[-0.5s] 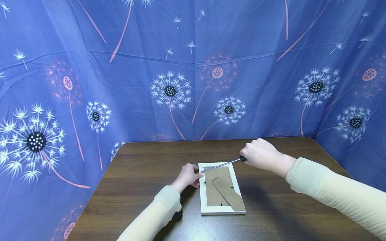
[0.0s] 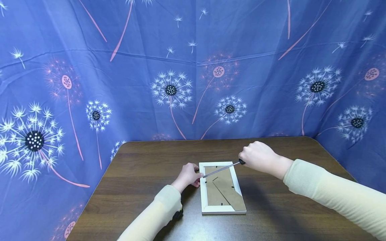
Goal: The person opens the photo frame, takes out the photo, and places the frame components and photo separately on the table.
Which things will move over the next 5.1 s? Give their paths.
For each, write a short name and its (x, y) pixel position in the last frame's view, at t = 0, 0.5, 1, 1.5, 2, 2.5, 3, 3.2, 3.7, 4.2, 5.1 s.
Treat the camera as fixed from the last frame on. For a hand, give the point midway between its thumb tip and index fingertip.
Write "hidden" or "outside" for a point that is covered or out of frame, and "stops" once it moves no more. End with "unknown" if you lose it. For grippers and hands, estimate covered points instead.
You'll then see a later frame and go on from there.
black-handled screwdriver: (234, 164) (234, 167) (234, 168) (233, 169) (235, 168) (235, 168) (236, 169) stops
right hand: (253, 162) (253, 163) (253, 164) (251, 164) (253, 164) (254, 166) (255, 167) (254, 167) (256, 170) (255, 169) (256, 172)

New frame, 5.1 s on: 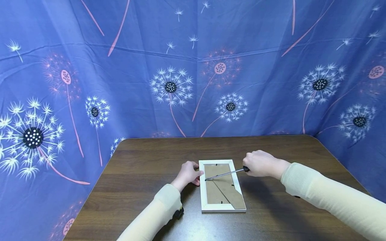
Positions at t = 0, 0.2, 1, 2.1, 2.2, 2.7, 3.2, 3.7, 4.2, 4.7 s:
black-handled screwdriver: (237, 171) (236, 171) (225, 167) (238, 169) (239, 169) (239, 170) (238, 168) (230, 164) (220, 161) (211, 162)
right hand: (256, 171) (255, 170) (240, 161) (257, 170) (258, 169) (258, 170) (255, 168) (247, 159) (234, 154) (223, 158)

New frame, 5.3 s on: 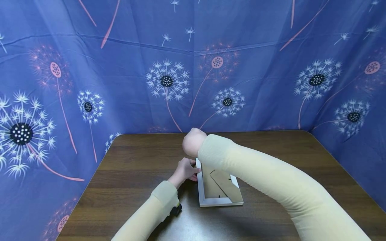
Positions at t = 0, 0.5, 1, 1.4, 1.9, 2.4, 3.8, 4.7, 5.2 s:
black-handled screwdriver: (211, 160) (214, 161) (227, 161) (234, 152) (237, 155) (236, 156) (222, 147) (224, 148) (227, 149)
left hand: (203, 168) (202, 168) (202, 168) (203, 168) (202, 173) (203, 184) (206, 202) stops
right hand: (201, 154) (227, 157) (243, 159) (250, 160) (245, 167) (240, 168) (228, 157) (230, 158) (233, 159)

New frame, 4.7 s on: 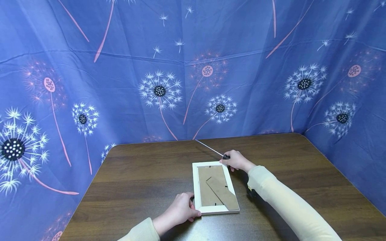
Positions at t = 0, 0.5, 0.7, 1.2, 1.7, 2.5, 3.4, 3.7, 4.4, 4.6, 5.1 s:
black-handled screwdriver: (219, 153) (222, 154) (223, 155) (227, 156) (229, 158) (232, 161) (234, 162) (235, 163) (237, 166) (238, 167) (240, 169)
left hand: (201, 207) (200, 206) (200, 205) (199, 204) (197, 203) (195, 203) (193, 199) (192, 198) (190, 194) (190, 192) (189, 188)
right hand: (225, 163) (228, 164) (228, 164) (232, 166) (235, 168) (237, 171) (240, 173) (241, 174) (243, 176) (243, 177) (245, 180)

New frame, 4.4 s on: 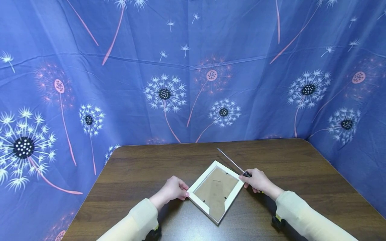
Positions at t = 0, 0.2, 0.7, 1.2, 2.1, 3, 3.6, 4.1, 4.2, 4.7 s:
black-handled screwdriver: (240, 169) (241, 171) (243, 172) (243, 175) (242, 178) (241, 182) (241, 184) stops
left hand: (193, 196) (193, 195) (192, 190) (192, 187) (192, 181) (192, 176) (193, 173) stops
right hand: (246, 180) (246, 181) (248, 184) (248, 187) (249, 192) (249, 195) (248, 197) (248, 199) stops

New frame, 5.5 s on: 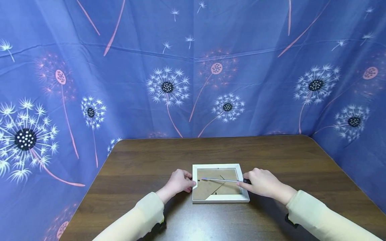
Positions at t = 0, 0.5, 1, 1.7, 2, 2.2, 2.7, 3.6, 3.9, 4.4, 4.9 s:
black-handled screwdriver: (235, 181) (233, 179) (232, 178) (230, 173) (226, 168) (220, 166) (210, 165) (197, 169) (201, 165) (216, 163) (229, 164)
right hand: (247, 187) (246, 184) (244, 183) (242, 177) (237, 170) (232, 166) (221, 162) (197, 158) (207, 159) (226, 164) (242, 168)

